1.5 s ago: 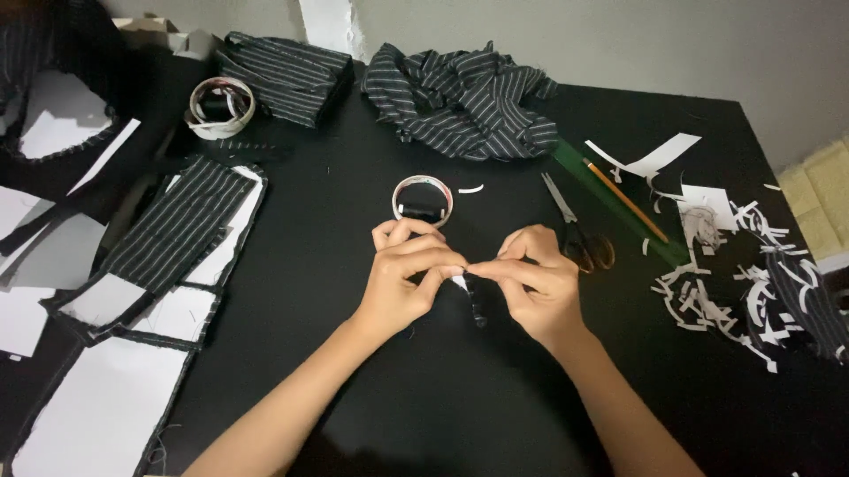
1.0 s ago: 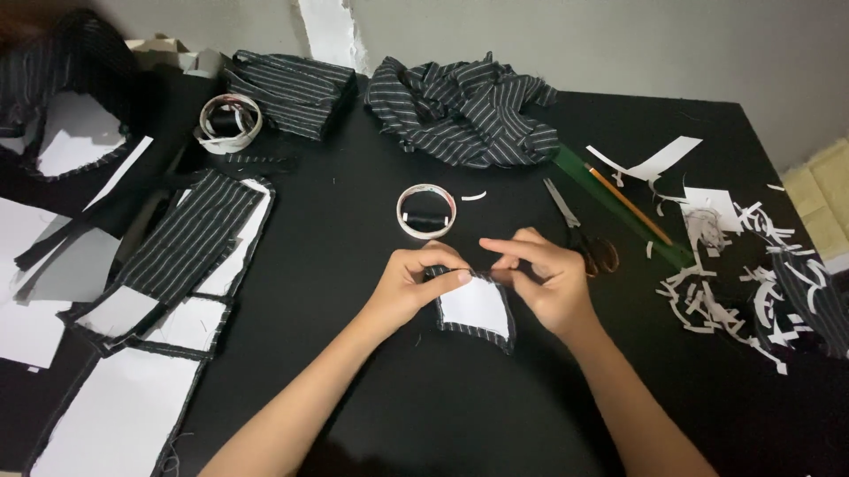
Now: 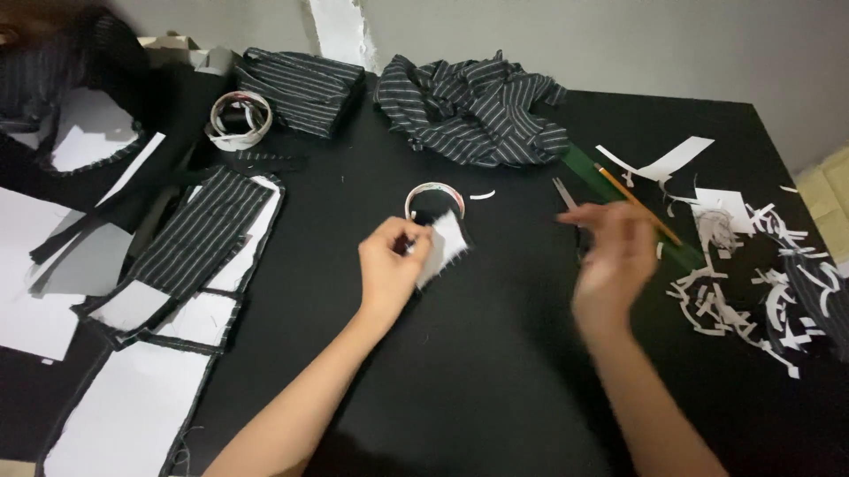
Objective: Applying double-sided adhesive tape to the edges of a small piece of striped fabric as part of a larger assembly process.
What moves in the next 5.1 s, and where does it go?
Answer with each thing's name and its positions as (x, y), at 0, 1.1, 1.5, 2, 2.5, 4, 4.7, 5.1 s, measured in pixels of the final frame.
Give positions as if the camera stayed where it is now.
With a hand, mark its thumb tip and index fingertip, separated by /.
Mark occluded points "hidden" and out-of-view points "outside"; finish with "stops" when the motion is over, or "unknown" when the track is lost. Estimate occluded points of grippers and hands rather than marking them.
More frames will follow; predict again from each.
small striped fabric piece with white backing: (440, 248) (471, 270) (474, 266) (474, 256) (472, 261) (459, 264) (478, 278) (482, 285)
sewing needle with black thread: hidden (477, 256) (478, 256) (477, 255) (476, 254) hidden (497, 251) (486, 266)
left hand: (426, 238)/(425, 240) (470, 258)/(468, 252) (471, 258)/(466, 247) (475, 262)/(475, 253) (472, 258)/(470, 252) (447, 240)/(455, 241) (467, 255)/(475, 259) (472, 261)/(480, 267)
right hand: (619, 219)/(598, 218) (484, 266)/(480, 262) (485, 266)/(476, 257) (486, 266)/(477, 258) (484, 267)/(484, 276) (713, 223)/(714, 213) (507, 246)/(505, 246) (496, 260)/(495, 264)

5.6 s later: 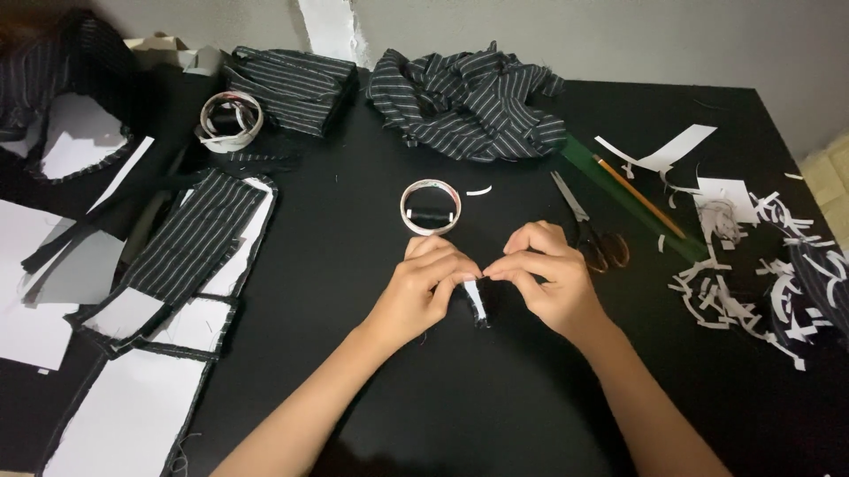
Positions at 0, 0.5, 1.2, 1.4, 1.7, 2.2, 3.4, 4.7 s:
small striped fabric piece with white backing: (472, 294) (474, 305) (487, 312) (490, 313) (487, 309) (468, 291) (427, 236) (435, 226)
left hand: (476, 269)/(481, 278) (476, 275)/(477, 271) (481, 279)/(484, 277) (482, 277)/(485, 277) (483, 276)/(482, 276) (475, 265)/(474, 256) (409, 227)/(410, 230) (437, 233)/(433, 226)
right hand: (492, 264)/(491, 275) (484, 270)/(485, 276) (499, 272)/(490, 241) (492, 275)/(485, 249) (487, 277)/(485, 240) (478, 259)/(470, 262) (632, 206)/(625, 207) (637, 207)/(635, 192)

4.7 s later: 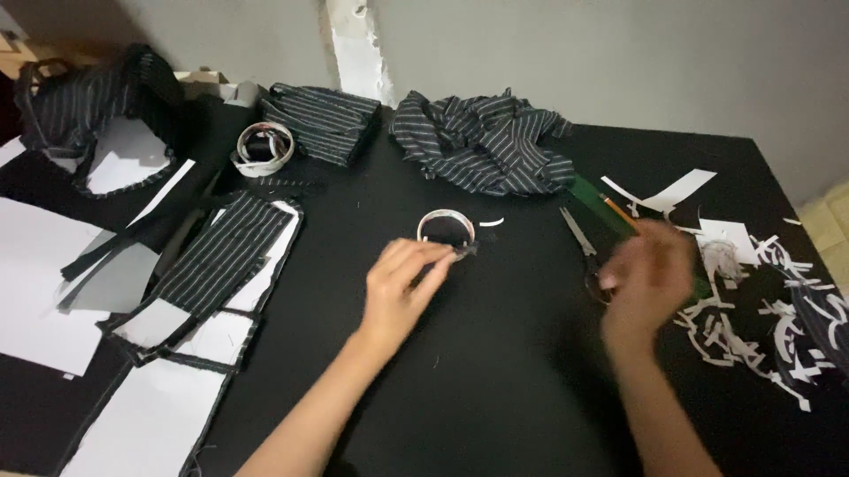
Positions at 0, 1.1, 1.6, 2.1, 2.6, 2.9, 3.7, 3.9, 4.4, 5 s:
small striped fabric piece with white backing: (451, 254) (480, 301) (477, 293) (487, 284) (485, 276) (491, 274) (488, 276) (493, 271) (501, 275) (493, 279)
sewing needle with black thread: hidden (483, 278) (484, 276) hidden hidden hidden (493, 267) (498, 265) stops
left hand: (453, 260)/(450, 254) (484, 287)/(481, 278) (484, 291)/(483, 288) (100, 184)/(116, 182) (92, 326)/(102, 326) (74, 365)/(85, 364) unknown
right hand: (641, 245)/(639, 231) (496, 289)/(488, 283) (496, 289)/(489, 289) (502, 282)/(498, 283) (498, 283)/(493, 280) (501, 280)/(498, 278) (504, 280)/(499, 277) (504, 277)/(506, 283) (506, 279)/(506, 304) (563, 266)/(534, 274)

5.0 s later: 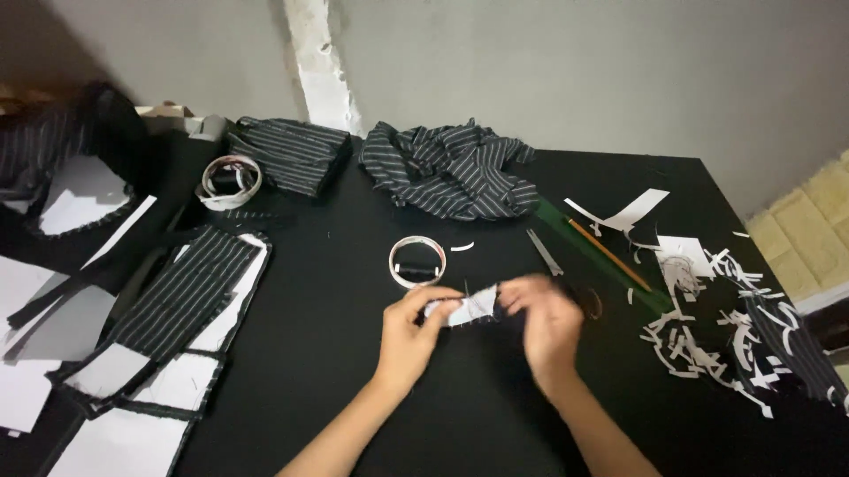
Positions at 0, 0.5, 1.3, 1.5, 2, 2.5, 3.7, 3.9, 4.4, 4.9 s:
small striped fabric piece with white backing: (464, 309) (476, 333) (471, 325) (471, 325) (473, 335) (473, 348) (476, 347) (461, 320) (445, 309) (439, 288)
sewing needle with black thread: (466, 289) (468, 295) (473, 306) (474, 308) (476, 311) (475, 318) hidden hidden hidden hidden
left hand: (456, 303)/(462, 300) (463, 309)/(466, 305) (460, 304)/(467, 307) (460, 305)/(464, 310) (468, 310)/(472, 313) (469, 317)/(475, 319) (470, 317)/(470, 320) (453, 299)/(450, 300) (435, 295)/(434, 301) (424, 277)/(426, 272)
right hand: (531, 292)/(504, 301) (511, 295)/(507, 289) (490, 297)/(488, 292) (486, 300)/(481, 303) (491, 294)/(484, 304) (489, 299)/(484, 313) (481, 317)/(481, 297) (491, 291)/(480, 275) (521, 291)/(519, 286) (569, 266)/(564, 260)

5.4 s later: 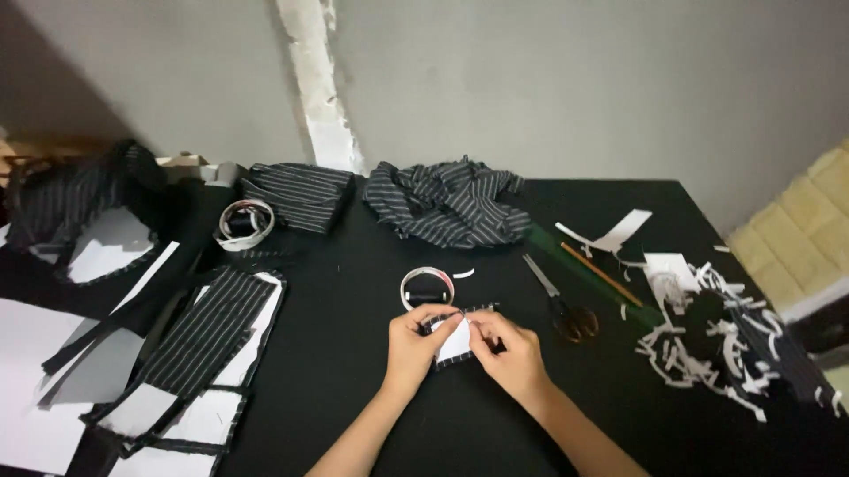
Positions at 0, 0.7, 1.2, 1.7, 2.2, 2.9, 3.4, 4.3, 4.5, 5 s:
small striped fabric piece with white backing: (458, 337) (456, 334) (468, 333) (463, 329) (479, 348) (452, 325) (477, 342) (480, 368) (479, 379) (482, 372)
sewing needle with black thread: hidden (461, 309) (468, 316) (469, 314) (470, 315) hidden hidden (481, 341) (482, 348) hidden
left hand: (459, 316)/(459, 311) (460, 316)/(458, 311) (466, 325)/(465, 319) (468, 330)/(471, 325) (464, 328)/(468, 326) (438, 309)/(444, 306) (459, 320)/(467, 324) (477, 340)/(479, 342) (478, 349)/(479, 347) (474, 341)/(475, 344)
right hand: (471, 325)/(469, 319) (471, 324)/(464, 312) (475, 327)/(472, 322) (477, 332)/(480, 347) (496, 317)/(481, 315) (679, 284)/(673, 285) (503, 315)/(494, 321) (498, 324)/(488, 336) (498, 329)/(489, 345) (479, 332)/(474, 334)

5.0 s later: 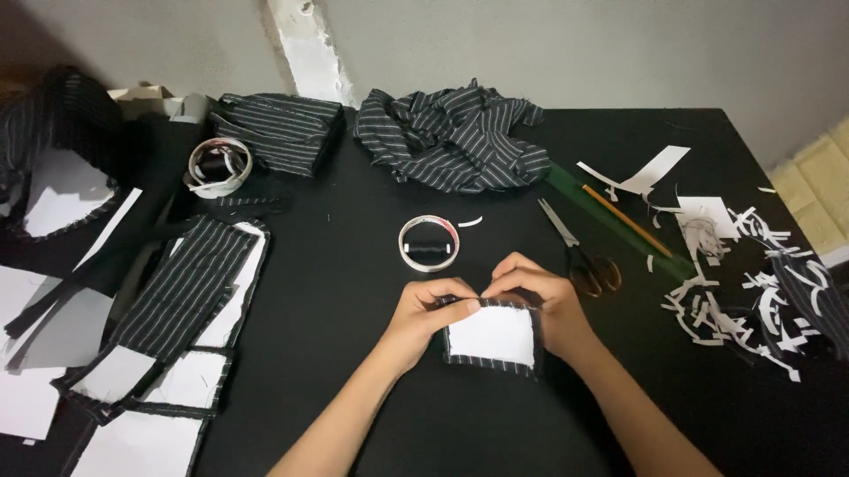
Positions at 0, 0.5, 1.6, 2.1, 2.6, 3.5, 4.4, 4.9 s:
small striped fabric piece with white backing: (491, 337) (486, 337) (394, 255) (474, 295) (477, 294) (479, 286) (491, 317) (458, 276)
left hand: (482, 304)/(482, 306) (485, 305)/(484, 308) (371, 248)/(376, 250) (468, 281)/(463, 270) (475, 288)/(468, 277) (474, 288)/(477, 283) (480, 290)/(479, 294) (445, 268)/(450, 271)
right hand: (488, 293)/(482, 296) (488, 295)/(487, 269) (673, 221)/(675, 223) (484, 291)/(485, 275) (484, 293)/(480, 286) (489, 288)/(489, 303) (487, 285)/(479, 292) (701, 238)/(697, 243)

